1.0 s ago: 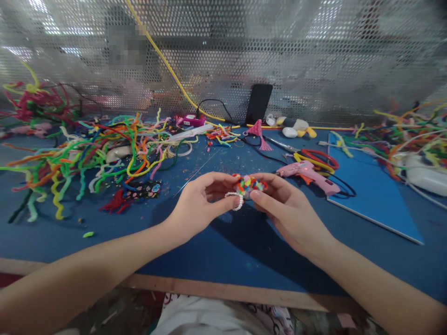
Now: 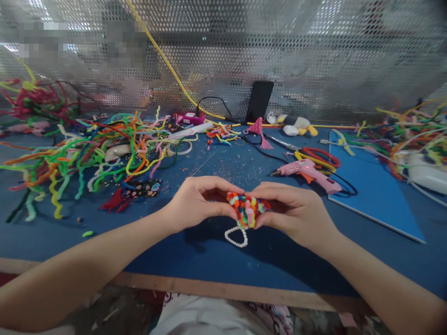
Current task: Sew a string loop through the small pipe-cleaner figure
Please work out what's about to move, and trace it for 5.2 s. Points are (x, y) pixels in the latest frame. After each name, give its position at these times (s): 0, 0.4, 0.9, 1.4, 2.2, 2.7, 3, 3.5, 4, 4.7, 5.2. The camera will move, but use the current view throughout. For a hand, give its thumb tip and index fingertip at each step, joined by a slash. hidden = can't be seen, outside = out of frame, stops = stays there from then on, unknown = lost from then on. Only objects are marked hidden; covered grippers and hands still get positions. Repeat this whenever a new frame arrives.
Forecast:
multicolored pipe-cleaner figure with bead loop: (247, 208) (249, 218) (250, 191) (244, 194) (247, 193) (242, 195) (247, 197) (250, 201) (236, 189) (234, 191) (230, 194)
dark green tassel with string loop: (267, 201) (267, 201) (267, 201) (267, 201) (267, 201) (267, 201) (267, 201) (267, 201) (267, 201) (260, 203) (252, 202)
left hand: (242, 218)/(242, 196) (243, 223)/(242, 208) (239, 200)/(243, 176) (248, 209)/(250, 188) (248, 201)/(252, 185) (236, 198)/(243, 186) (244, 207)/(245, 185) (248, 208)/(247, 188) (236, 203)/(231, 186) (232, 202)/(235, 200) (237, 201)/(235, 207)
right hand: (247, 223)/(243, 203) (253, 232)/(243, 214) (251, 205)/(246, 186) (253, 203)/(249, 189) (250, 208)/(248, 181) (251, 205)/(240, 183) (249, 209)/(241, 183) (250, 210)/(243, 189) (272, 196)/(254, 181) (263, 192)/(254, 177) (250, 199)/(239, 188)

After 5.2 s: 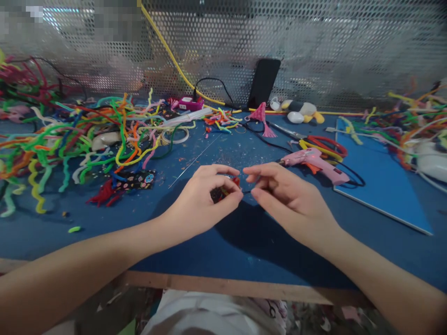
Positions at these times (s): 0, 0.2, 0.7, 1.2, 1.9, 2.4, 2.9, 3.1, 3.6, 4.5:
multicolored pipe-cleaner figure with bead loop: (232, 186) (223, 194) (234, 183) (236, 184) (232, 188) (240, 190) (240, 190) (240, 190) (235, 186) (230, 174)
long thin wire needle: (191, 164) (191, 164) (191, 164) (191, 164) (191, 164) (199, 158) (217, 159) (227, 159) (265, 160) (312, 171)
dark green tassel with string loop: (257, 195) (263, 194) (276, 190) (265, 188) (266, 189) (260, 185) (266, 193) (269, 197) stops
left hand: (239, 193)/(237, 200) (239, 193)/(238, 199) (226, 189)/(240, 176) (223, 183)/(243, 172) (231, 191)/(236, 180) (187, 167)/(184, 174) (222, 175)/(224, 179) (227, 179)/(233, 174) (238, 202)/(245, 176) (235, 193)/(231, 158)
right hand: (254, 191)/(242, 179) (251, 196)/(240, 193) (259, 184)/(254, 184) (250, 183)/(245, 186) (254, 185)/(250, 188) (260, 178)/(253, 177) (260, 184)/(241, 171) (262, 182)/(249, 172) (282, 169)/(261, 159) (277, 181)/(263, 175)

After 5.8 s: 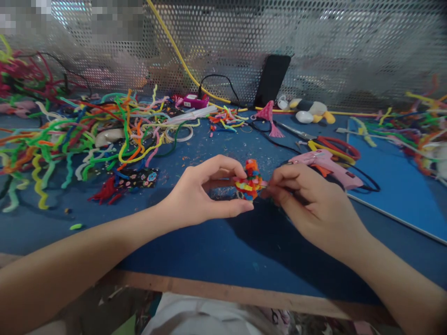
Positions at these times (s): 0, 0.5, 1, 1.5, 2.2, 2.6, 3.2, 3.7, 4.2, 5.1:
multicolored pipe-cleaner figure with bead loop: (249, 181) (250, 181) (248, 188) (246, 191) (243, 188) (244, 187) (243, 186) (248, 186) (248, 191) (237, 189)
long thin wire needle: (311, 194) (314, 201) (318, 209) (328, 212) (304, 241) (275, 210) (268, 209) hidden hidden hidden
dark green tassel with string loop: (277, 203) (277, 203) (277, 203) (277, 203) (277, 203) (274, 193) (267, 194) (268, 193) (283, 201) (285, 199)
left hand: (250, 207)/(242, 182) (250, 201)/(240, 180) (253, 203)/(250, 182) (252, 211)/(245, 187) (231, 195)/(237, 193) (232, 191)/(238, 188) (233, 189)/(236, 187) (241, 195)/(245, 195) (246, 191)/(243, 197) (245, 204)/(248, 187)
right hand: (271, 188)/(269, 188) (270, 188)/(268, 185) (270, 193)/(262, 192) (266, 196)/(258, 195) (285, 171)/(283, 175) (261, 187)/(258, 189) (265, 184)/(263, 190) (261, 189)/(261, 196) (259, 197)/(250, 194) (262, 194)/(256, 197)

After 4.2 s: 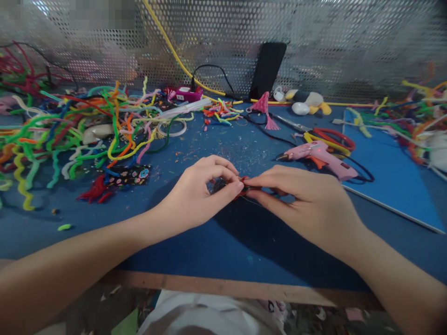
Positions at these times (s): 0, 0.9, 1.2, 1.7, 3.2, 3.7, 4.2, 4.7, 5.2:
multicolored pipe-cleaner figure with bead loop: (242, 185) (231, 183) (232, 186) (231, 181) (234, 187) (233, 184) (237, 184) (240, 184) (235, 187)
long thin wire needle: hidden hidden hidden (318, 205) (242, 184) hidden hidden hidden (313, 172)
dark green tassel with string loop: (276, 194) (279, 191) (271, 199) (254, 189) hidden (268, 199) stops
left hand: (239, 184)/(237, 191) (239, 198)/(242, 181) (239, 199)/(243, 183) (232, 191)/(228, 180) (236, 195)/(228, 180) (232, 191)/(226, 181) (233, 189)/(235, 192) (233, 198)/(238, 193) (238, 199)/(239, 192)
right hand: (252, 190)/(243, 187) (256, 188)/(250, 191) (253, 191)/(248, 195) (262, 190)/(255, 188) (251, 188)/(243, 185) unknown

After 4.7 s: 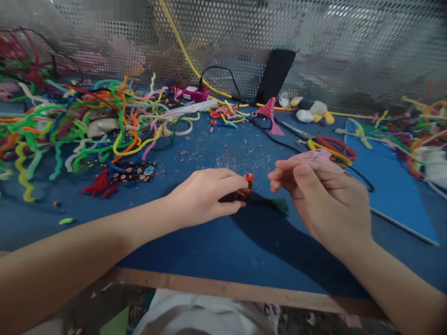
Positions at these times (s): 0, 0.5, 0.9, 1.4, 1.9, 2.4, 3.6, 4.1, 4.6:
multicolored pipe-cleaner figure with bead loop: (247, 187) (243, 190) (243, 190) (247, 190) (253, 190) (257, 189) (263, 187) stops
long thin wire needle: hidden (324, 181) (315, 184) (299, 183) (324, 180) (326, 194) (373, 227) (364, 224) (354, 226)
left hand: (239, 201)/(244, 196) (245, 202)/(246, 195) (251, 206)/(246, 195) (254, 205)/(249, 189) (254, 207)/(255, 196) (257, 207)/(258, 195) (265, 212)/(256, 186) (271, 214)/(257, 186) (271, 215)/(259, 188)
right hand: (295, 167)/(277, 164) (275, 184)/(263, 175) (261, 186)/(251, 178) (263, 180)/(253, 186) (269, 183)/(257, 173) (279, 189)/(269, 176) (282, 196)/(279, 174) (278, 197)/(286, 181) (269, 201)/(273, 186)

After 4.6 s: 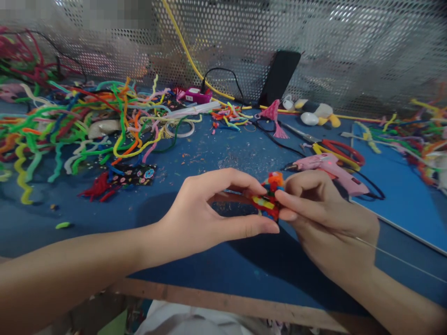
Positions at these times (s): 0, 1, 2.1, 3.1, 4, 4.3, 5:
multicolored pipe-cleaner figure with bead loop: (271, 197) (243, 187) (244, 197) (240, 197) (244, 198) (246, 205) (249, 220)
long thin wire needle: (374, 246) hidden (251, 167) stops
dark green tassel with string loop: hidden (235, 210) (263, 208) (266, 198) (274, 196) (278, 200) (269, 204)
left hand: (278, 227)/(265, 197) (229, 180)/(232, 187) (239, 184)/(240, 189) (230, 201)/(243, 178) (247, 182)/(248, 173) (250, 193)/(254, 178) (248, 204)/(248, 174)
right hand: (274, 210)/(280, 197) (278, 173)/(269, 177) (252, 207)/(247, 203) (255, 197)/(243, 192) (259, 196)/(252, 196) (262, 197)/(258, 194) (268, 203)/(261, 199)

